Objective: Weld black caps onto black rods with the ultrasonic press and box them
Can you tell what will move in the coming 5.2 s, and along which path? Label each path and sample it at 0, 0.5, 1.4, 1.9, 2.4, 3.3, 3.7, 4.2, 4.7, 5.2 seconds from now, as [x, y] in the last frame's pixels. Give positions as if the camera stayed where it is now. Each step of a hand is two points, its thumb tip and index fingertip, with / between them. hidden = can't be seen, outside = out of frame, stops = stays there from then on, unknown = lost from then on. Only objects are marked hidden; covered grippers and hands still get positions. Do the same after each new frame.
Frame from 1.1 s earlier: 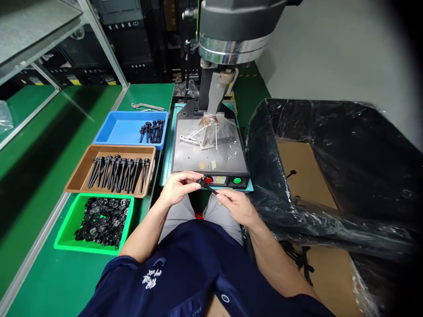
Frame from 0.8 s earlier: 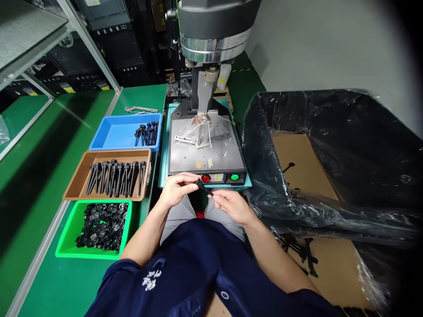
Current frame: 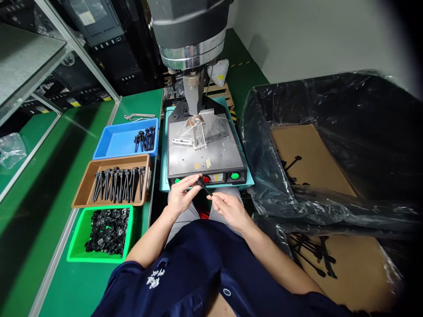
black plastic rod: [208, 191] [209, 199] [204, 163] [227, 149] [215, 144] [196, 136] stops
round black cap: [200, 180] [202, 182] [223, 147] [234, 130] [219, 127] [196, 122] stops
clear plastic film: [201, 131] [201, 131] [201, 131] [214, 130] [197, 131] [194, 132] [194, 133] [208, 128] [207, 129] [205, 129]
left hand: [199, 188]/[202, 177] [202, 185]/[206, 177] [180, 149]/[178, 151] [183, 147]/[183, 152] [192, 151]/[197, 157] [196, 146]/[203, 152] [196, 147]/[204, 153] [201, 149]/[206, 155] stops
right hand: [212, 196]/[208, 202] [208, 194]/[206, 200] [202, 155]/[202, 154] [232, 131]/[231, 128] unknown

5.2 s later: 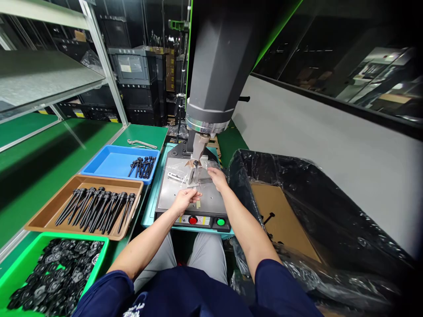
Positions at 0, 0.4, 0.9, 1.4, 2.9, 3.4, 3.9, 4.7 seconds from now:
black plastic rod: [193, 173] [193, 173] [193, 173] [193, 173] [193, 173] [193, 173] [194, 173] [192, 195]
round black cap: [196, 163] [196, 163] [196, 163] [196, 163] hidden hidden [197, 163] [199, 183]
left hand: [198, 189]/[199, 195] [199, 190]/[200, 196] [197, 203]/[196, 208] [162, 218]/[155, 208] [193, 187]/[189, 186] [194, 183]/[190, 182] [191, 178]/[184, 169] [188, 185]/[183, 176]
right hand: [207, 171]/[207, 169] [208, 180]/[206, 178] [216, 196]/[213, 196] [222, 221]/[232, 214] [226, 224]/[231, 217] [188, 204]/[185, 201] [197, 169]/[201, 163] [198, 181]/[198, 181]

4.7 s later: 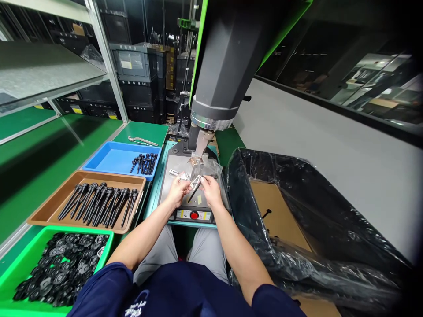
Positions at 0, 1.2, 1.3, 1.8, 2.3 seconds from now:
black plastic rod: [195, 190] [193, 208] [191, 211] [189, 219] [118, 198]
round black cap: [201, 180] [190, 205] [189, 208] [188, 203] [117, 184]
left hand: [191, 181]/[185, 173] [190, 213]/[189, 211] [190, 213]/[189, 212] [190, 218]/[191, 217] [123, 198]/[118, 198]
right hand: [200, 178]/[200, 177] [189, 208]/[187, 203] [189, 207]/[186, 205] [193, 200]/[188, 200] [192, 206]/[191, 203]

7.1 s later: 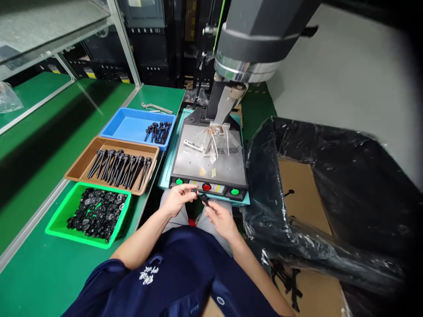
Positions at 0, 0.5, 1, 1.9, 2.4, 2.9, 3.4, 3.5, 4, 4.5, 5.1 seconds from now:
black plastic rod: [207, 203] [205, 203] [204, 205] [212, 202] [226, 206] [238, 165] [284, 145] [283, 152] [285, 174] [216, 161] [215, 139]
round black cap: [198, 193] [201, 195] [201, 197] [211, 195] [226, 189] [246, 152] [292, 129] [290, 136] [252, 143] [218, 149] [220, 129]
clear plastic film: [215, 142] [215, 142] [215, 142] [215, 142] [215, 142] [221, 144] [238, 139] [239, 141] [242, 148] [238, 146] [237, 142]
left hand: [197, 196]/[198, 188] [199, 198]/[200, 190] [199, 198]/[200, 191] [208, 198]/[215, 189] [207, 168]/[208, 168] [205, 151]/[207, 155] [216, 153]/[207, 144] [218, 156]/[209, 145] [220, 160]/[213, 149] [221, 151]/[216, 139] [220, 148]/[215, 136]
right hand: [205, 206]/[200, 205] [206, 204]/[200, 203] [205, 205]/[200, 203] [210, 202]/[206, 209] [229, 189]/[222, 190] [248, 149]/[241, 150] [296, 123]/[286, 127] [295, 131]/[288, 135] [286, 164]/[286, 166] [217, 149]/[218, 146] [217, 131]/[217, 127]

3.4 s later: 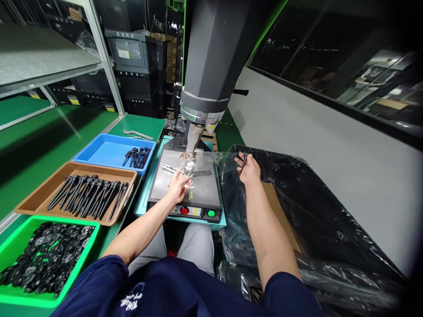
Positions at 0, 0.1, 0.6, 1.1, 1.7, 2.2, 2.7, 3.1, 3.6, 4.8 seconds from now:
black plastic rod: [242, 168] [243, 174] [246, 193] [190, 184] [188, 163] stops
round black cap: [246, 156] [246, 161] [219, 167] [192, 172] [193, 155] stops
clear plastic film: [208, 164] [209, 165] [212, 172] [207, 170] [206, 166] [204, 166] [204, 169] stops
left hand: [190, 177]/[183, 168] [191, 179]/[184, 169] [193, 182]/[187, 172] [192, 175]/[189, 164] [191, 172]/[188, 161] [189, 170]/[186, 160] [181, 170]/[177, 160] [176, 177]/[170, 166] [176, 182]/[169, 169] [173, 185]/[166, 173]
right hand: [248, 152]/[243, 154] [249, 157]/[245, 160] [246, 185]/[247, 186] [191, 173]/[192, 169] [191, 157]/[191, 153] [191, 153]/[188, 152] [194, 161]/[196, 155] [200, 161]/[202, 154] [198, 165]/[200, 158] [195, 167]/[196, 160]

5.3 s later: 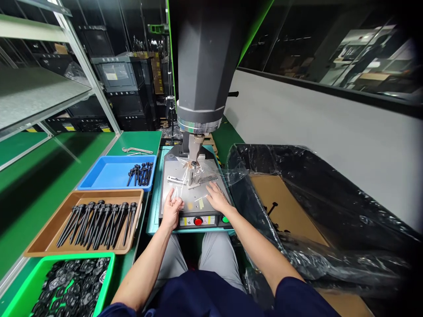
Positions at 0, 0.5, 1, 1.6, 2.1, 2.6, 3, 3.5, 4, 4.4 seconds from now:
clear plastic film: [209, 176] [208, 174] [208, 174] [208, 174] [208, 174] [205, 176] [199, 174] stops
left hand: [182, 199]/[173, 189] [176, 205]/[170, 200] [169, 220]/[159, 209] [169, 221]/[159, 209] [175, 194]/[171, 189] [189, 196]/[186, 191] [189, 195]/[188, 187] [193, 191]/[184, 174] [194, 188]/[183, 170] [190, 187]/[176, 171]
right hand: [207, 196]/[204, 187] [229, 206]/[229, 199] [228, 219]/[235, 208] [228, 220]/[235, 209] [227, 220]/[235, 209] [230, 223]/[235, 212] [227, 221]/[224, 217] [191, 186]/[190, 177] [193, 164]/[193, 161] [194, 163]/[194, 161]

